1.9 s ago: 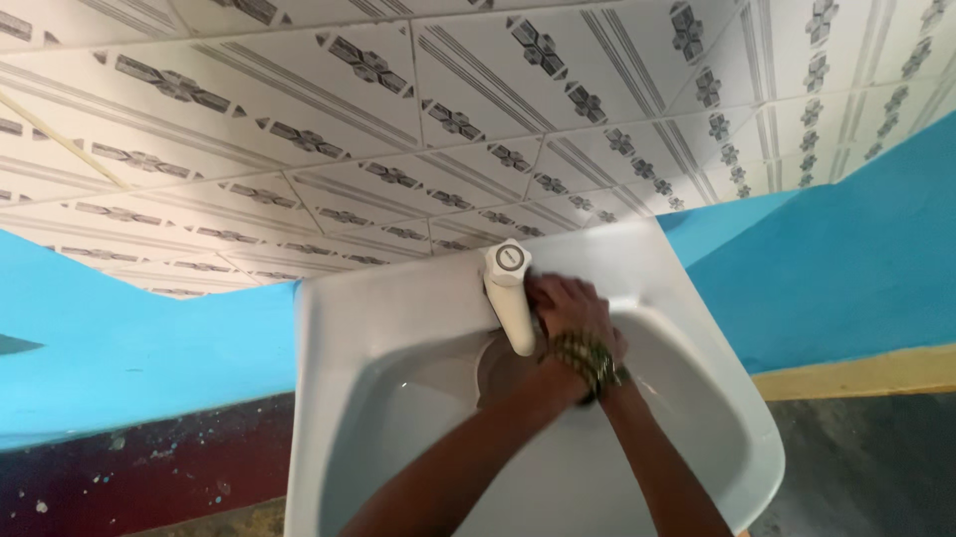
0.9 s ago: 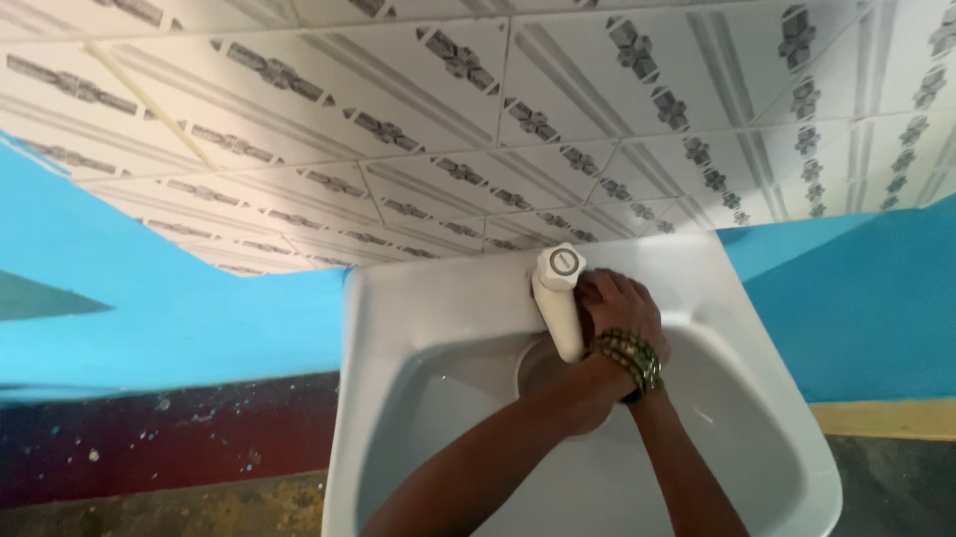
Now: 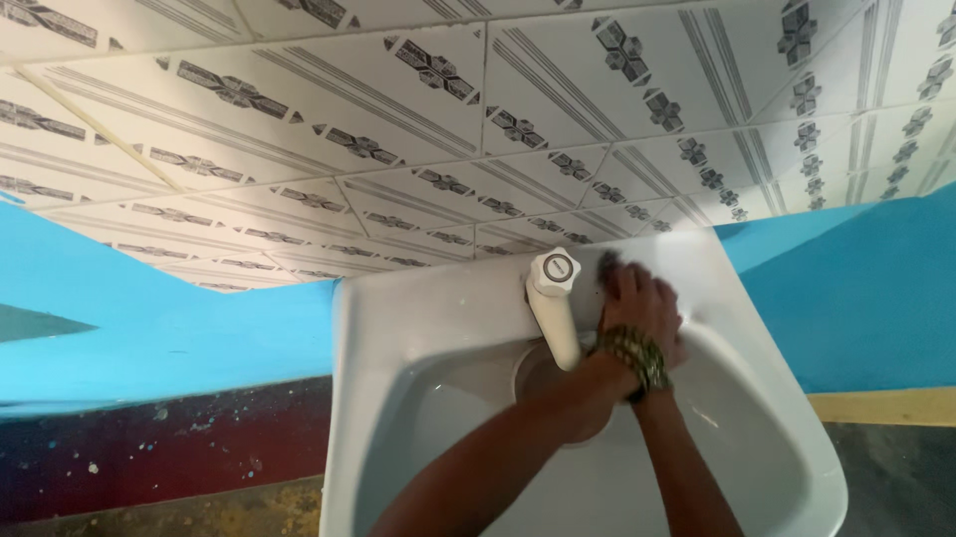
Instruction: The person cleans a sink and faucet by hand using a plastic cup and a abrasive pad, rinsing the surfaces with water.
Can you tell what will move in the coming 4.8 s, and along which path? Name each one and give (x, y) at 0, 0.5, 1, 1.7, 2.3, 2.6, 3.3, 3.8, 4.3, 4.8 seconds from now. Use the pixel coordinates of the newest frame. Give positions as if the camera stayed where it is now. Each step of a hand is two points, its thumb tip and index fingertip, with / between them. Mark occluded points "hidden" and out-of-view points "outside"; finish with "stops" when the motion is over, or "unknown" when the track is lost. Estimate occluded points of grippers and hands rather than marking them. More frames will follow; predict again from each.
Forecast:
dark steel wool scrubber: (609, 268) (641, 262) (659, 256) (609, 264) hidden hidden (639, 432) stops
left hand: (673, 339)/(651, 284) (693, 332)/(680, 294) (705, 338)/(693, 305) (677, 331)/(654, 285) (677, 343)/(640, 316) (699, 383)/(661, 366) (564, 286)/(563, 259) (578, 327)/(553, 275) (563, 380)/(563, 371) (600, 360)/(612, 333)
right hand: (602, 298)/(617, 277) (625, 291)/(634, 287) (635, 285)/(647, 274) (606, 288)/(615, 262) (596, 332)/(594, 310) (613, 395)/(627, 355) (579, 291)/(575, 286) (642, 369)/(638, 368) (588, 375)/(571, 365) (651, 327)/(639, 330)

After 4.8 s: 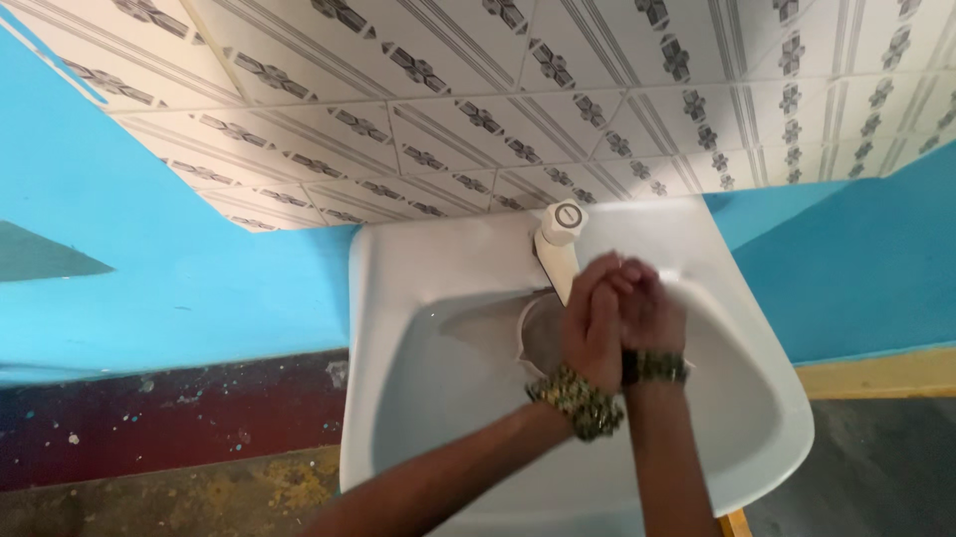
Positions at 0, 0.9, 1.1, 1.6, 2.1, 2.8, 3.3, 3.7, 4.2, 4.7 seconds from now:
left hand: (604, 287)/(615, 263) (563, 237)/(546, 215) (556, 285)/(523, 250) (567, 217)/(555, 177) (582, 263)/(530, 198) (573, 252)/(542, 203) (582, 233)/(557, 234) (518, 214)/(500, 249) (558, 193)/(560, 191) (529, 247)/(535, 228)
right hand: (645, 272)/(634, 274) (598, 304)/(594, 297) (579, 322)/(566, 308) (594, 189)/(582, 201) (614, 290)/(605, 292) (605, 220)/(599, 226) (634, 291)/(624, 292) (576, 327)/(570, 323) (560, 150)/(547, 164) (609, 320)/(601, 319)

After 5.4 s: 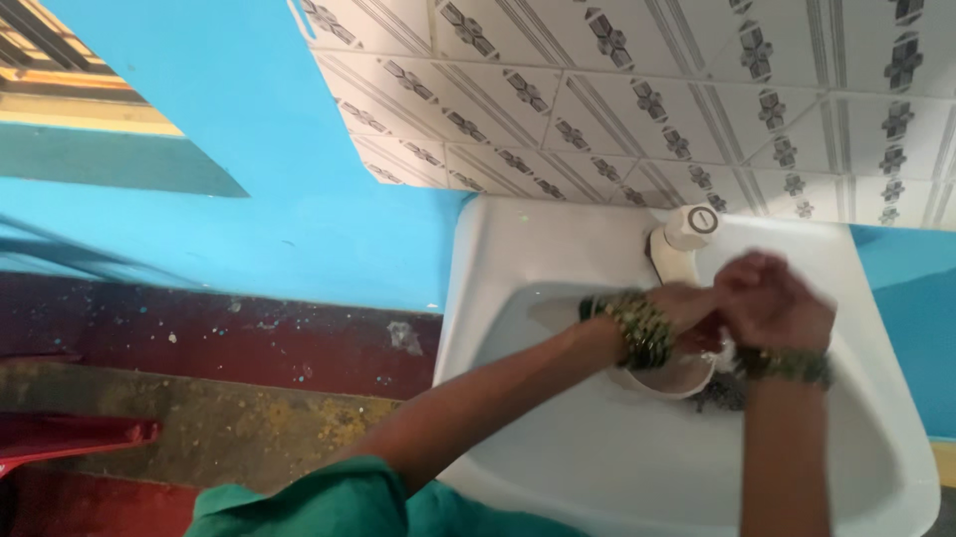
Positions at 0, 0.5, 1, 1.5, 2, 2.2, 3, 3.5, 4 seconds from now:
pale pink plastic mug: (666, 370) (666, 370) (645, 357) (724, 421) (819, 353) (813, 337) (808, 335) (794, 304) (781, 329)
left hand: (720, 292)/(721, 328) (676, 293)/(678, 277) (686, 399)/(693, 382) (721, 371)/(725, 359) (729, 261)/(724, 265) (722, 260)/(711, 268) (753, 244)/(752, 243) (716, 265)/(720, 239) (716, 277)/(686, 259)
right hand: (778, 264)/(769, 264) (708, 288)/(699, 276) (657, 422)/(651, 402) (703, 463)/(695, 453) (827, 417)/(808, 402) (828, 397)/(796, 372) (840, 393)/(815, 369) (840, 360)/(835, 338) (827, 381)/(820, 352)

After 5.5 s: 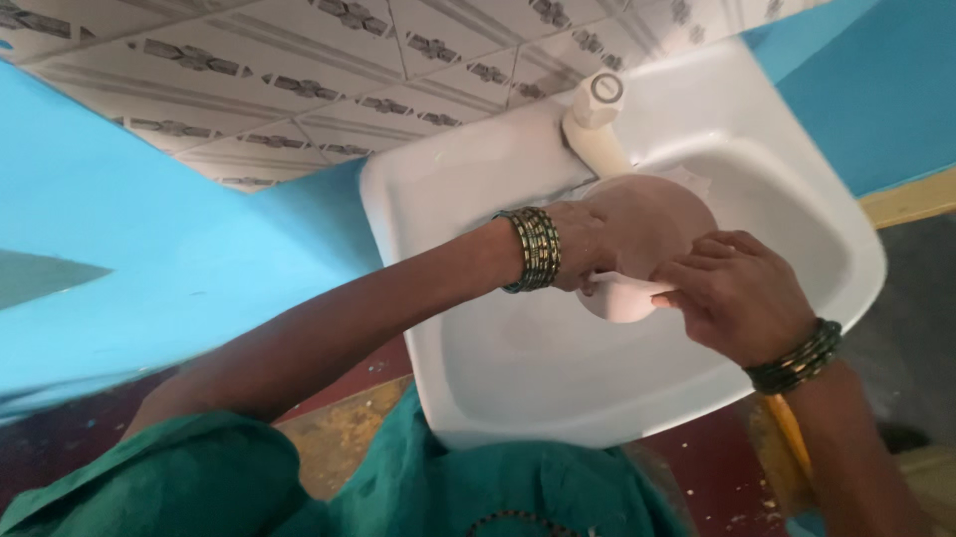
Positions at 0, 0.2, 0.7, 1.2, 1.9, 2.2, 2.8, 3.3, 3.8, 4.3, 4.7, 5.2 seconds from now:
pale pink plastic mug: (642, 239) (611, 255) (531, 337) (542, 328) (652, 308) (669, 267) (588, 268) (592, 236) stops
dark steel wool scrubber: (668, 231) (668, 231) (668, 231) (668, 231) (668, 231) (668, 231) (649, 220) (688, 218) (657, 292) (628, 314) (604, 333) (722, 294)
left hand: (604, 295)/(660, 274) (604, 302)/(648, 278) (535, 370)/(556, 343) (538, 389)/(544, 379) (672, 381)/(669, 381) (645, 353)/(640, 356) (544, 306)/(535, 315) (545, 273)/(540, 282) (564, 283)/(586, 267) (591, 356)/(611, 345) (637, 367)/(626, 362) (704, 342)/(708, 333)
right hand: (665, 298)/(661, 279) (648, 309)/(643, 289) (508, 249)/(490, 264) (520, 264)/(499, 267) (720, 272)/(724, 255) (712, 248)/(709, 231) (635, 237)/(617, 218) (623, 262)/(634, 224) (611, 330)/(606, 293) (581, 375)/(587, 344) (611, 383)/(614, 333) (657, 346)/(663, 305)

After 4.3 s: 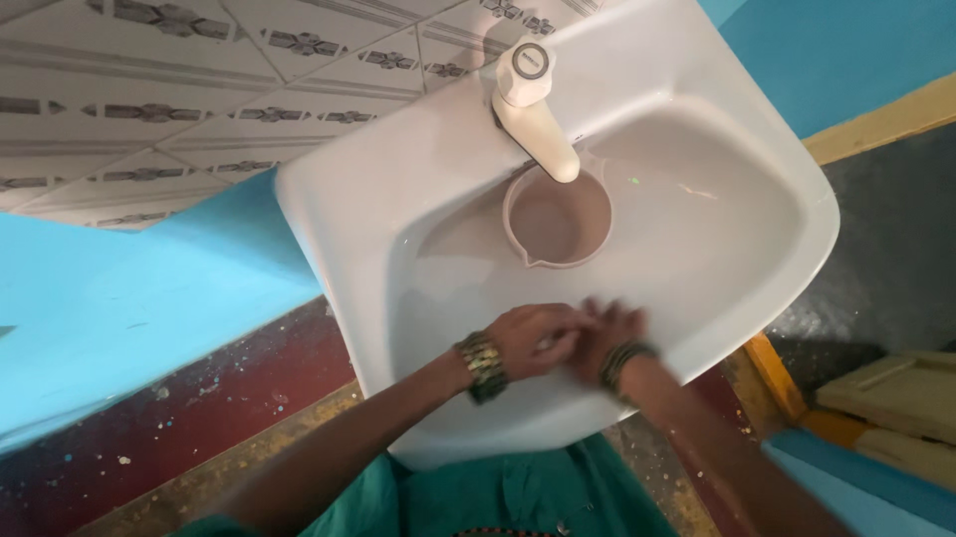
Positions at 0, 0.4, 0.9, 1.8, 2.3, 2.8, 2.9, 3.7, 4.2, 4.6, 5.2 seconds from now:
dark steel wool scrubber: (605, 290) (581, 311) (701, 256) (705, 244) (470, 332) (699, 238) (707, 222) (408, 295) (435, 273) (442, 274) (432, 278)
left hand: (569, 340)/(590, 325) (618, 345)/(607, 338) (685, 307)/(689, 295) (695, 277)/(697, 275) (553, 334)/(542, 327) (686, 273)/(686, 268) (696, 257)/(703, 243) (477, 333)/(473, 321) (478, 328)/(480, 315) (486, 324)/(475, 317) (478, 322)/(471, 320)
right hand: (564, 355)/(568, 321) (596, 357)/(595, 304) (639, 313)/(642, 269) (654, 314)/(652, 267) (509, 391)/(502, 334) (650, 311)/(649, 254) (646, 294)/(648, 241) (433, 374)/(431, 324) (426, 348)/(422, 302) (438, 362)/(430, 315) unknown

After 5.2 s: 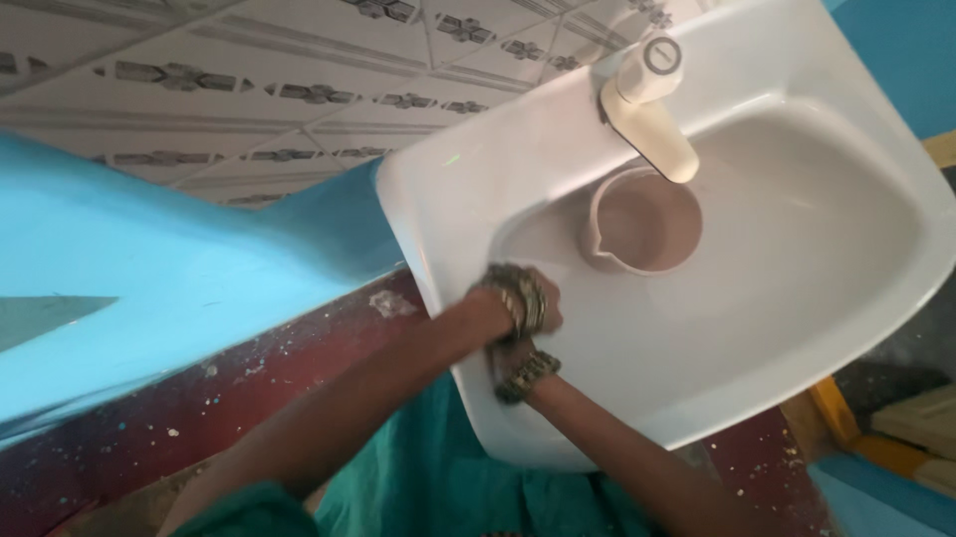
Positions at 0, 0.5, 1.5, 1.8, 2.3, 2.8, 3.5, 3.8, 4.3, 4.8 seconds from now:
dark steel wool scrubber: (496, 276) (521, 278) (563, 282) (548, 254) (632, 289) (719, 259) (738, 244) (734, 199) (734, 191) (815, 203)
left hand: (544, 324)/(534, 323) (565, 355)/(562, 339) (573, 326)/(572, 299) (564, 301)/(567, 284) (631, 322)/(645, 319) (714, 288)/(725, 290) (746, 279)/(754, 264) (758, 239)/(766, 221) (762, 205)/(756, 207) (837, 234)/(828, 230)

